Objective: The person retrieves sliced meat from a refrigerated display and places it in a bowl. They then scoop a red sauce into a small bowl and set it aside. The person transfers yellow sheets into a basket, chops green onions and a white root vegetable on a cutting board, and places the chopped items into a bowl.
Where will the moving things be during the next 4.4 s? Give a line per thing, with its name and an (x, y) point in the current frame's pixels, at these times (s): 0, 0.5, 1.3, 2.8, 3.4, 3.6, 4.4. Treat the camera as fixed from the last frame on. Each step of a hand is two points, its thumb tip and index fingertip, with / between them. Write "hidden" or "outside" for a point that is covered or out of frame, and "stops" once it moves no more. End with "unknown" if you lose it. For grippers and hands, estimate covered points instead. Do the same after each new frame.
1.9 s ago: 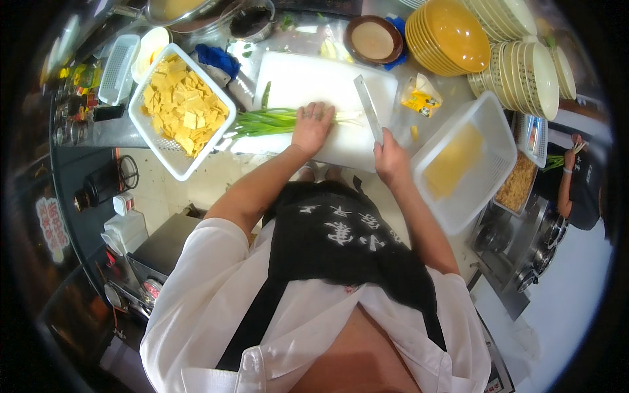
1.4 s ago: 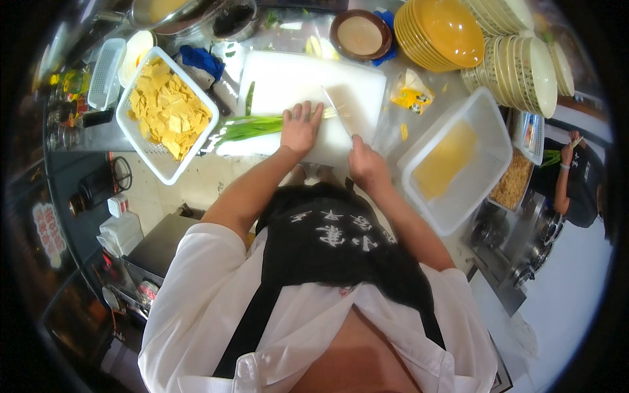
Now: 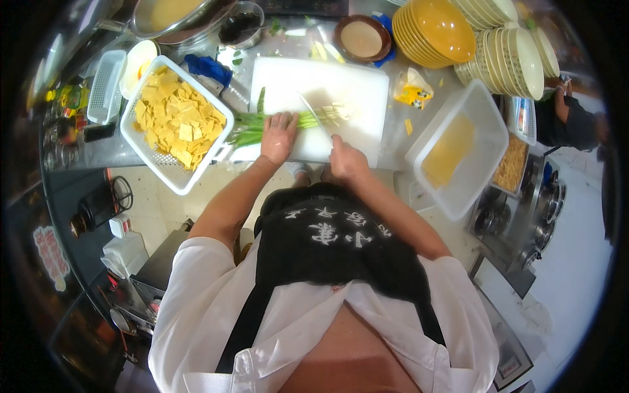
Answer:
steel cleaver: (316, 118) (325, 118) (307, 115) (296, 112) (283, 113) (298, 114) (304, 113)
bunch of green onions: (258, 127) (272, 125) (292, 120) (308, 108) (310, 105) (315, 104) (320, 101)
left hand: (297, 130)/(296, 114) (310, 126)/(307, 108) (290, 131)/(283, 110) (288, 138)/(283, 121) (283, 143)/(284, 137) (289, 135)/(289, 128) (296, 133)/(295, 123)
right hand: (332, 154)/(336, 142) (340, 150)/(344, 140) (325, 152)/(329, 144) (318, 147)/(322, 139) (303, 144)/(307, 135) (320, 145)/(324, 138) (328, 147)/(331, 139)

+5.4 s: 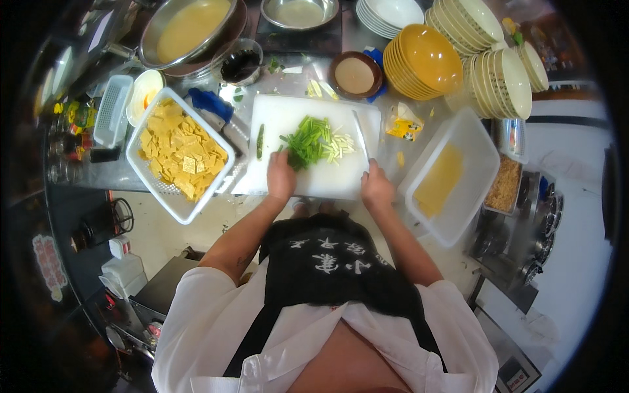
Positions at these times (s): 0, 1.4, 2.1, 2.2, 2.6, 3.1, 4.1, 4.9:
steel cleaver: (361, 138) (336, 163) (379, 111) (377, 127) (358, 142) (313, 141) (361, 127) hidden
bunch of green onions: (312, 142) (315, 135) (363, 64) (364, 66) (360, 65) (360, 65) (335, 77) (182, 276)
small brown bowl: (355, 76) (355, 76) (355, 76) (355, 76) (355, 76) (355, 76) (342, 77) (180, 280)
left hand: (286, 165)/(285, 150) (335, 156)/(325, 141) (371, 66)/(365, 57) (368, 64)/(365, 54) (315, 109)/(316, 100) (319, 141)/(309, 131) (321, 91)/(320, 83) (190, 293)/(186, 287)
right hand: (366, 174)/(371, 161) (334, 193)/(336, 188) (376, 135)/(376, 136) (378, 154)/(377, 155) (362, 169)/(361, 170) (325, 174)/(326, 171) (367, 156)/(367, 146) (290, 232)/(282, 230)

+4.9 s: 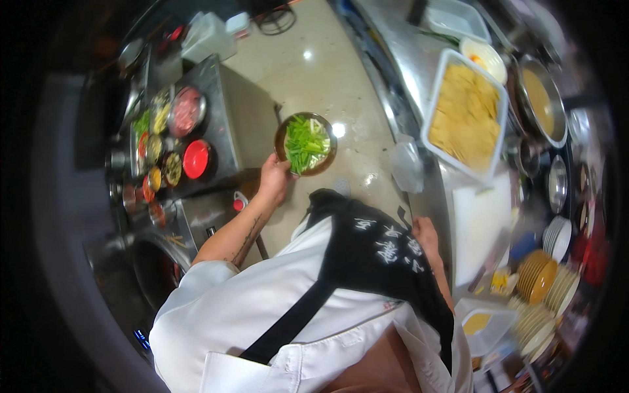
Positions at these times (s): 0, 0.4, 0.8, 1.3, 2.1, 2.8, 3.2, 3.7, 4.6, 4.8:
steel cleaver: hidden hidden hidden hidden (490, 234) (483, 283) (466, 265) (477, 244) (493, 234) (492, 234)
bunch of green onions: (306, 143) (217, 125) (210, 85) (187, 76) hidden hidden hidden hidden hidden hidden
small brown bowl: (306, 144) (218, 125) (210, 84) (187, 77) hidden hidden hidden hidden hidden hidden
peeled white lotus root piece: hidden hidden hidden hidden (416, 380) (430, 367) (492, 324) (481, 211) (484, 217) (483, 216)
left hand: (288, 161)/(288, 152) (219, 143)/(216, 137) (210, 100)/(208, 96) (200, 70)/(199, 71) (445, 162)/(443, 163) (431, 374)/(438, 368) (501, 324)/(495, 319) (486, 218)/(474, 200) (489, 221)/(487, 207) (488, 222)/(486, 209)
right hand: (417, 227)/(415, 220) (407, 222)/(406, 213) (410, 238)/(411, 233) (413, 262)/(414, 266) (471, 253)/(472, 251) (451, 301)/(461, 290) (453, 277)/(460, 267) (462, 264)/(466, 259) (476, 255)/(483, 251) (476, 255)/(482, 253)

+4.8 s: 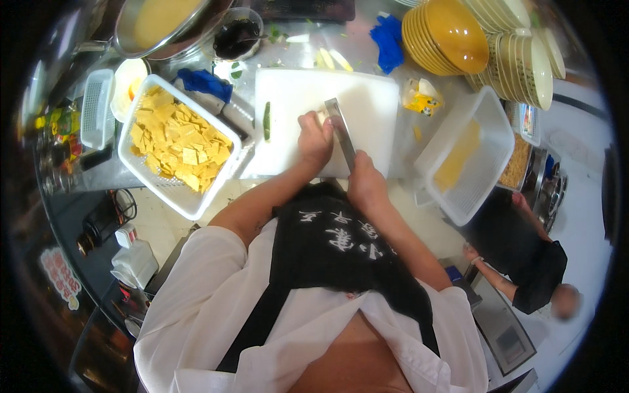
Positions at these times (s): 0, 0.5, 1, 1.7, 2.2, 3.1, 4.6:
steel cleaver: (340, 132) (337, 123) (330, 119) (333, 128) (321, 125) stops
peeled white lotus root piece: (322, 120) (323, 120) (319, 129) (301, 116) (300, 121) stops
left hand: (329, 121)/(314, 113) (331, 123)/(318, 116) (308, 129)/(303, 117) (308, 122)/(301, 107) (309, 133)/(312, 127) (312, 133)/(314, 127) (305, 136)/(309, 129)
right hand: (353, 174)/(356, 161) (353, 159)/(353, 145) (344, 155)/(343, 150) (350, 164)/(353, 160) (348, 162)/(347, 158) (340, 157)/(341, 151) (334, 159)/(337, 152)

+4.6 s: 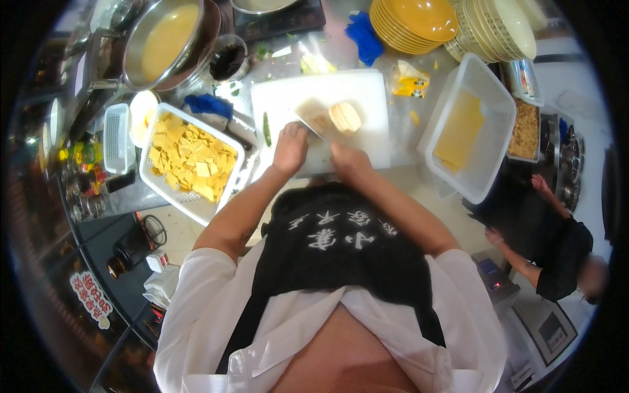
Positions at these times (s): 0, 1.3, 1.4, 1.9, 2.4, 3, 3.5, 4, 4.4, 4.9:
steel cleaver: (314, 126) (304, 130) (307, 131) (306, 134) (298, 129) (303, 132) (303, 135) stops
peeled white lotus root piece: (300, 127) (297, 131) (297, 131) (297, 133) (292, 133) (292, 136) (294, 137) (296, 138) (295, 137) (290, 139)
left hand: (304, 139)/(306, 132) (297, 143)/(301, 135) (296, 143)/(301, 135) (296, 144)/(299, 138) stops
right hand: (332, 155)/(334, 148) (328, 160)/(331, 155) (328, 161)/(331, 155) (327, 161)/(329, 154) (325, 160)/(325, 154) (324, 163)/(325, 157) (324, 170)/(325, 161) (327, 162)/(329, 157) stops

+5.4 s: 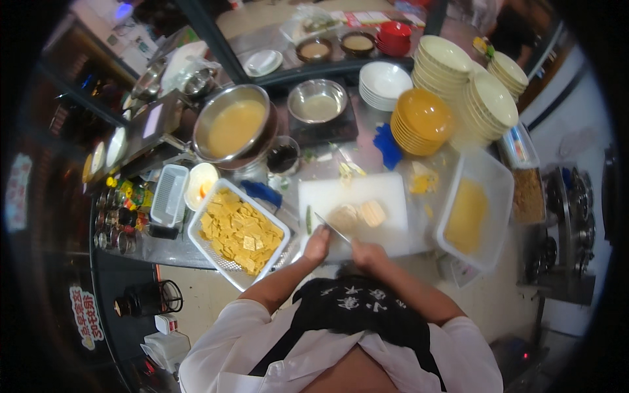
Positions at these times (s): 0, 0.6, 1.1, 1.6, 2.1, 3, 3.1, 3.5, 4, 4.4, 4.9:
steel cleaver: (334, 229) (348, 221) (383, 204) (385, 198) (383, 199) (390, 213) (391, 213) (401, 219) (363, 235) (348, 241) (376, 227)
peeled white lotus root piece: (325, 230) (334, 228) (343, 217) (343, 222) (343, 222) (343, 222) (343, 222) (343, 222) (343, 222) (352, 214) (378, 198)
peeled white lotus root half: (371, 213) (371, 213) (371, 213) (371, 213) (371, 213) (371, 213) (371, 213) (353, 229) (329, 249) (320, 254) (356, 227)
white ribbed bowl: (386, 81) (386, 81) (386, 81) (386, 82) (379, 76) (321, 189) stops
left hand: (327, 238)/(329, 233) (331, 236)/(333, 231) (339, 215)/(336, 210) (375, 95)/(364, 99) (365, 71)/(363, 74) (301, 209)/(303, 214) (303, 214)/(304, 223) (377, 219)/(384, 211) (337, 257)/(327, 246) (325, 255)/(311, 246) (355, 236)/(352, 219)
right hand: (354, 251)/(357, 248) (366, 244)/(370, 241) (397, 228)/(400, 228) (399, 226)/(398, 224) (397, 225)/(397, 223) (398, 236)/(403, 234) (400, 238)/(405, 235) (407, 245)/(412, 244) (390, 252)/(391, 248) (368, 257)/(369, 252) (395, 246)/(397, 242)

